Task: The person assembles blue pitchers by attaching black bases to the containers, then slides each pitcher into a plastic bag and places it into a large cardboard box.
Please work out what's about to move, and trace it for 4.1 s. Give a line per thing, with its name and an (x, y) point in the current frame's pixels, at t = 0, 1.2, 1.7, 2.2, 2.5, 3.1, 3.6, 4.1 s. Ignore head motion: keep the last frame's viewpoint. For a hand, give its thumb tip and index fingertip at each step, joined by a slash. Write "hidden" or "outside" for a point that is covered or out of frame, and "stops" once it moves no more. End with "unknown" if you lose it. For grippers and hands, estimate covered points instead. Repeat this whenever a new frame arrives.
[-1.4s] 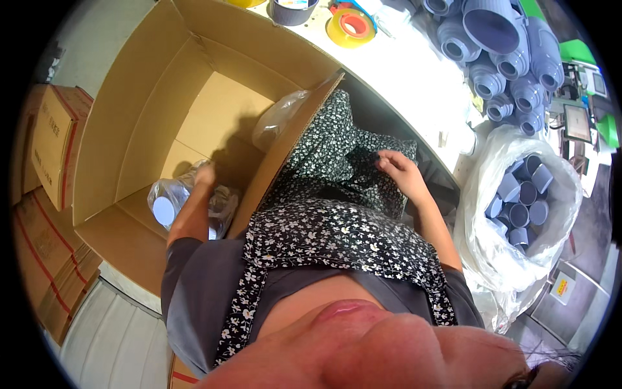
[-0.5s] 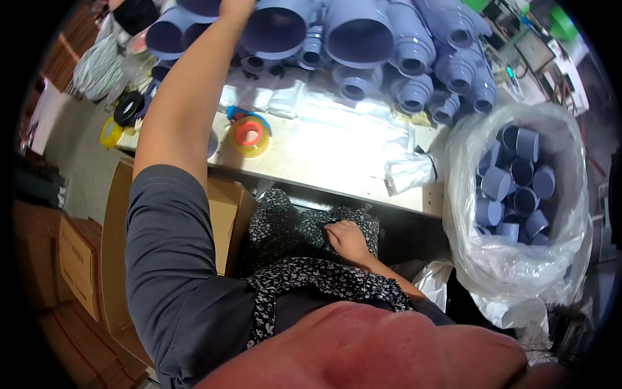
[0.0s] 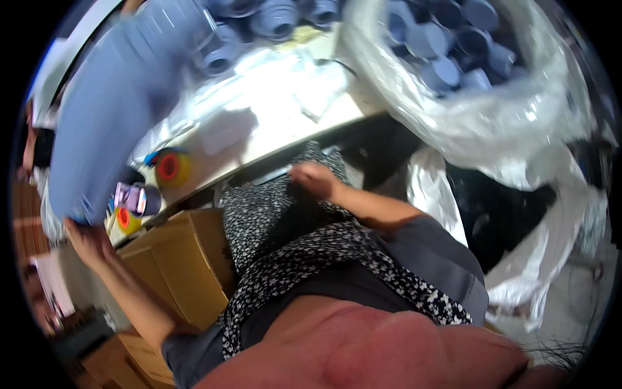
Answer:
blue pitcher body: (121, 107) (249, 150) (282, 156) (289, 159) (311, 173) (307, 166) (305, 186) (308, 180)
blue cup cap: hidden (353, 183) (287, 245) hidden hidden hidden hidden hidden
black round base: hidden hidden hidden (466, 196) (442, 170) (378, 155) (337, 124) (329, 117)
left hand: (65, 217)/(68, 200) (207, 184)/(220, 187) (235, 188)/(235, 182) (247, 195)/(244, 187) (264, 213)/(260, 196) (261, 221)/(256, 200) (278, 216)/(268, 188) (286, 224)/(275, 207)
right hand: (296, 178)/(291, 171) (367, 229)/(387, 151) (468, 167)/(470, 166) (479, 195)/(476, 191) (476, 151)/(463, 143) (384, 141)/(386, 114) (360, 152)/(348, 119) (337, 112)/(324, 98)

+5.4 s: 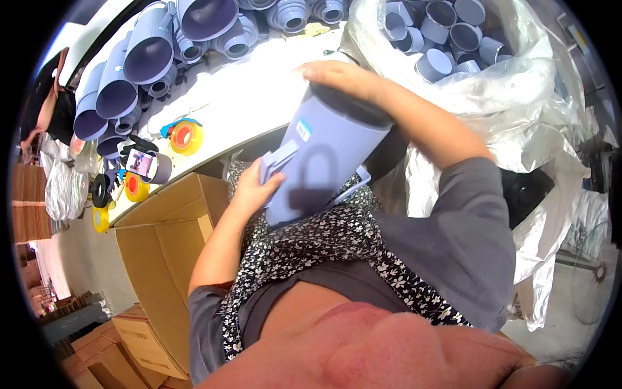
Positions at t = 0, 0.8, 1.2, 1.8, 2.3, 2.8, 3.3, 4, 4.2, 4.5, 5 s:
blue pitcher body: (326, 156) (303, 146) (318, 159) (261, 144) (247, 209) (246, 192) (258, 194) (229, 219) stops
blue cup cap: hidden hidden hidden hidden (256, 228) (278, 209) (275, 213) hidden hidden hidden hidden
black round base: (352, 103) (314, 78) (352, 105) (262, 72) (347, 113) (355, 110) (361, 118) (330, 147) stops
clear plastic bag: hidden hidden hidden hidden hidden (211, 174) (194, 181) (186, 200) (185, 171) (186, 177) (208, 124)
left hand: (281, 176)/(273, 160) (263, 165)/(252, 164) (280, 175)/(274, 156) (329, 205)/(324, 180) (228, 171)/(220, 143) (234, 174)/(231, 169) (197, 165)/(198, 160) (281, 122)/(294, 113) (267, 111)/(264, 109) (237, 102)/(239, 102) (203, 120)/(203, 120)
right hand: (311, 58)/(291, 50) (350, 76)/(327, 72) (311, 47)/(295, 30) (268, 84)/(267, 73) (389, 149)/(362, 132) (398, 135)/(374, 127) (401, 139)/(379, 133) (253, 103)/(245, 101) (237, 92)/(244, 88) (245, 79)/(244, 91) (318, 55)/(306, 65)

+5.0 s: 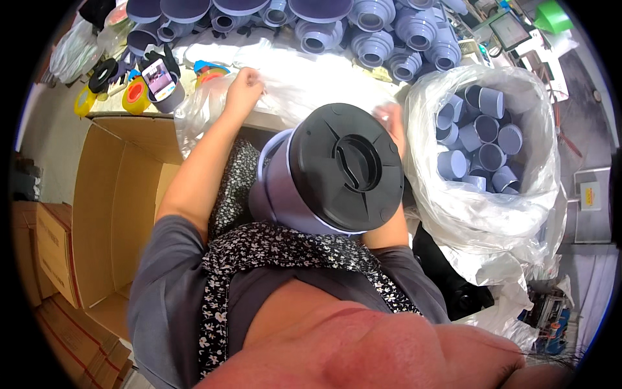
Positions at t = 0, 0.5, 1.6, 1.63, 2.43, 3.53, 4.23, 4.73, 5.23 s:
blue pitcher body: (280, 185) (326, 152) (148, 212) (155, 212) (179, 254) (161, 242) (161, 242) hidden hidden
blue cup cap: hidden hidden (152, 286) (153, 283) (177, 256) (162, 249) (162, 249) hidden hidden
black round base: (349, 166) (364, 100) hidden hidden hidden hidden hidden hidden hidden
clear plastic bag: (292, 92) (334, 129) (149, 223) (155, 221) (182, 246) (159, 235) (159, 235) hidden hidden
blue pitcher body: (239, 6) hidden hidden hidden hidden hidden (207, 14) (290, 152) (274, 154)
left hand: (261, 81)/(259, 82) (266, 152)/(268, 149) (114, 225)/(114, 219) (123, 222)/(122, 216) (209, 237)/(209, 235) outside (123, 50)/(139, 40) (273, 99)/(271, 83) (230, 155)/(231, 147)
right hand: (398, 108)/(385, 108) (376, 185)/(384, 170) outside outside outside (367, 377)/(320, 379) (533, 211)/(539, 151) (404, 132)/(412, 121) (456, 150)/(474, 154)

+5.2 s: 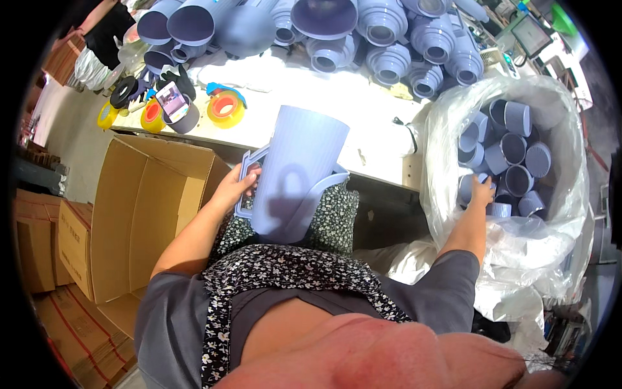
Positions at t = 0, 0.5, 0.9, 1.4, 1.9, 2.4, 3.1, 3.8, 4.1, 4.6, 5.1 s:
blue pitcher body: (294, 175) (311, 140) (328, 176) (326, 168) (325, 168) (323, 166) (327, 176) (342, 210) (346, 215) (339, 208) (339, 209)
blue cup cap: (472, 189) (339, 215) (274, 241) (277, 234) (272, 232) hidden hidden hidden hidden hidden hidden
black round base: hidden hidden hidden hidden hidden hidden (424, 300) (408, 202) (409, 208) (403, 182) (393, 167)
white woven sack of black bases: (457, 292) (457, 292) (444, 324) (450, 313) (448, 320) (463, 328) (456, 311) stops
left hand: (254, 173)/(255, 166) (251, 132)/(258, 143) (267, 167)/(268, 162) (267, 159)/(267, 154) (264, 158)/(266, 153) (258, 151)/(258, 148) (268, 175)/(271, 158) (288, 220)/(308, 189) (286, 219)/(304, 196) (295, 229)/(296, 207) (290, 205)/(287, 190)
right hand: (474, 171)/(492, 175) (326, 259)/(367, 219) (426, 256)/(437, 257) (407, 256)/(409, 250) (424, 267)/(420, 268) (465, 253)/(461, 251) (443, 299)/(450, 295) (411, 241)/(423, 207) (407, 233)/(421, 206) (461, 161)/(443, 149) (459, 149)/(440, 132)

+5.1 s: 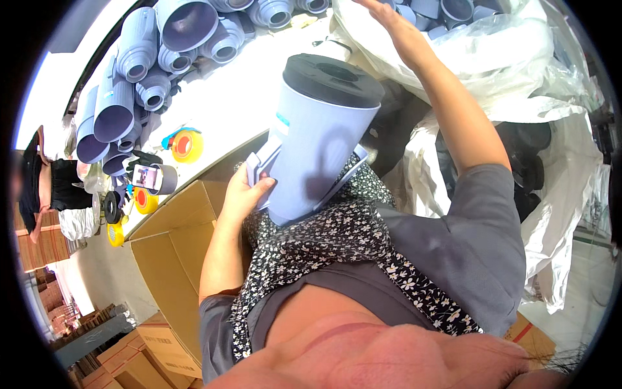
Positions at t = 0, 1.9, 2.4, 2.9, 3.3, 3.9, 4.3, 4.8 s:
blue pitcher body: (313, 151) (287, 144) (284, 150) (284, 146) (293, 130) (240, 157) (186, 273) (234, 269)
blue cup cap: hidden hidden hidden hidden hidden hidden (217, 326) (223, 278)
black round base: (333, 80) (347, 94) (340, 86) (328, 80) (308, 48) hidden hidden hidden
clear plastic bag: hidden (249, 86) (232, 70) (239, 70) (281, 120) (226, 170) (203, 278) (237, 267)
left hand: (276, 177)/(266, 168) (260, 155)/(266, 122) (247, 134)/(259, 120) (252, 97)/(250, 100) (251, 165)/(253, 164) (251, 169)/(231, 154) (165, 302)/(160, 295) (242, 236)/(239, 234)
right hand: (368, 18)/(342, 19) (283, 59)/(280, 57) (270, 54)/(267, 62) (367, 78)/(358, 82) (347, 152)/(349, 140) (288, 227)/(276, 225) (290, 146)/(286, 142) (300, 155)/(299, 154)

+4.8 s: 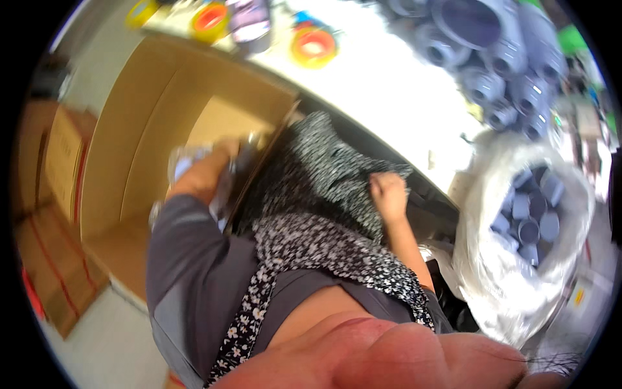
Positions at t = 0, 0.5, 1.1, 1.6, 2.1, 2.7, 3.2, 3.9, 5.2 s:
blue pitcher body: (202, 170) (235, 191) stops
blue cup cap: (187, 168) (222, 172) (222, 172) hidden hidden hidden hidden hidden hidden
clear plastic bag: (204, 170) (231, 181) stops
blue pitcher body: (468, 19) (468, 19) (459, 122) (382, 174) (345, 154) (353, 79) (371, 146) (382, 173) (405, 190)
blue cup cap: hidden hidden hidden hidden (504, 148) (364, 193) (320, 216) hidden hidden
black round base: hidden hidden hidden hidden hidden hidden (428, 287) (427, 234) (473, 170)
left hand: (236, 151)/(233, 146) (258, 146)/(263, 143) (242, 137)/(245, 114) (367, 164)/(368, 145) (317, 133)/(314, 134) (316, 71)/(319, 86) (347, 132)/(343, 125) (334, 162)/(337, 140) (352, 247)/(363, 224)
right hand: (375, 180)/(375, 178) (486, 64)/(465, 53) (520, 190)/(510, 165) (516, 167)/(514, 163) (495, 147)/(496, 147) (370, 219)/(383, 196) (436, 279)/(438, 286) (415, 250)/(432, 232) (477, 186)/(478, 168)

